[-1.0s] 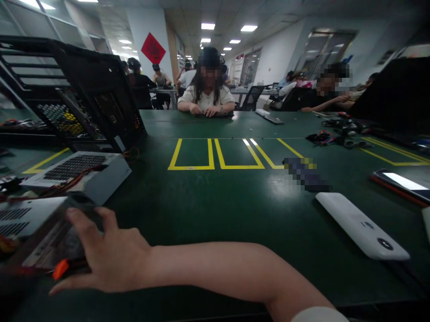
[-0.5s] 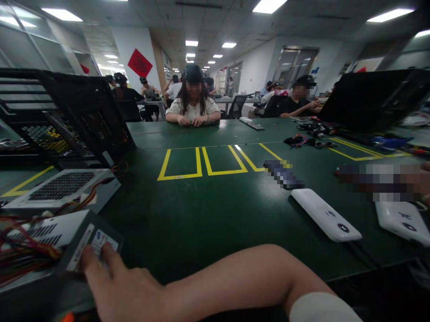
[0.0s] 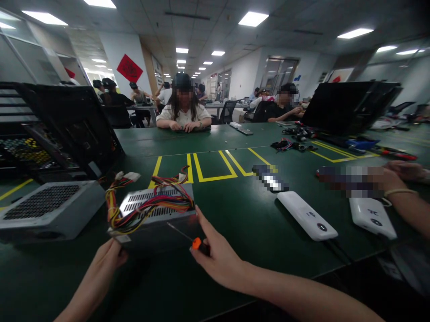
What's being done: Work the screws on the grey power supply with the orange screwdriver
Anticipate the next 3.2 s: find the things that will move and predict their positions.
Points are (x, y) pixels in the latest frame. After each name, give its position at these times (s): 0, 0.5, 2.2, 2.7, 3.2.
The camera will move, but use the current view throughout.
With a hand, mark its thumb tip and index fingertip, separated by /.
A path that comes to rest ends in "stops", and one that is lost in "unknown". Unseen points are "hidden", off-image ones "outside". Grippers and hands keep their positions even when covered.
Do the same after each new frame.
grey power supply with coloured cables: (156, 220) (183, 203) (188, 189) stops
orange and black screwdriver: (198, 244) (220, 215) (218, 183) (216, 187) (217, 187)
left hand: (133, 227)/(135, 240) (155, 213)/(157, 225) (166, 191)/(162, 208) (161, 196)/(163, 213) unknown
right hand: (195, 250)/(197, 207) (213, 214)/(212, 195) (207, 181)/(208, 185) (207, 184)/(207, 186) (210, 184)/(209, 191)

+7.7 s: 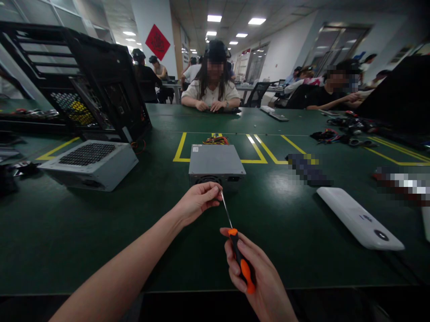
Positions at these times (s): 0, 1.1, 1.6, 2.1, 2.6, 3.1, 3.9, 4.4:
orange and black screwdriver: (234, 236) (236, 237) (238, 219) (236, 214) (235, 212) (237, 211) (239, 204) (241, 202)
left hand: (220, 188)/(221, 191) (220, 189)/(225, 191) (222, 190)/(227, 189) (223, 191)/(228, 190) (226, 196)/(231, 195) (222, 187)/(232, 174) (225, 184)/(233, 178) (220, 182)/(231, 170)
right hand: (238, 240)/(226, 231) (243, 239)/(238, 244) (241, 222)/(241, 222) (240, 217)/(237, 216) (238, 214)/(234, 214) (238, 211)/(237, 213) (233, 251)/(238, 232) (246, 235)/(245, 232)

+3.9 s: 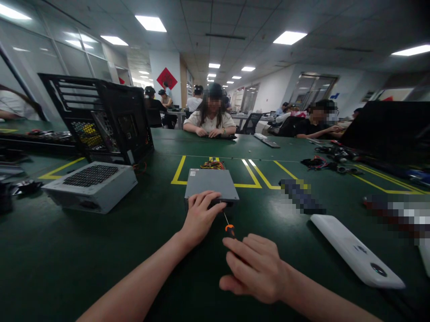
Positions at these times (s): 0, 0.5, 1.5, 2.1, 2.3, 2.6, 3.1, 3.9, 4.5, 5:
left hand: (219, 209)/(226, 203) (215, 207)/(224, 196) (212, 207)/(220, 195) (213, 207)/(220, 194) (212, 207)/(220, 193) stops
right hand: (224, 282)/(229, 262) (237, 265)/(236, 262) (231, 267)/(230, 255) (230, 265)/(233, 261) (229, 269)/(230, 254) (227, 271)/(229, 261) (227, 262)/(228, 257) (222, 271)/(227, 260) (222, 269)/(224, 254) (220, 272)/(225, 259)

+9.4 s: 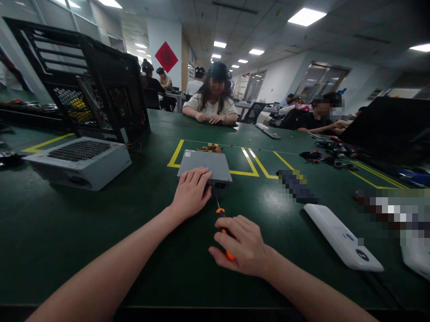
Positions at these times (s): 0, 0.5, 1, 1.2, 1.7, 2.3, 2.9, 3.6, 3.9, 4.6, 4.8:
right hand: (212, 249)/(217, 239) (213, 250)/(216, 235) (215, 247)/(218, 237) (214, 248)/(217, 241) (214, 246)/(216, 235) (214, 247)/(218, 237) (217, 240)/(219, 233) (222, 235)/(216, 237) (224, 233)/(218, 235) (223, 236)/(220, 237) (226, 238)/(220, 236)

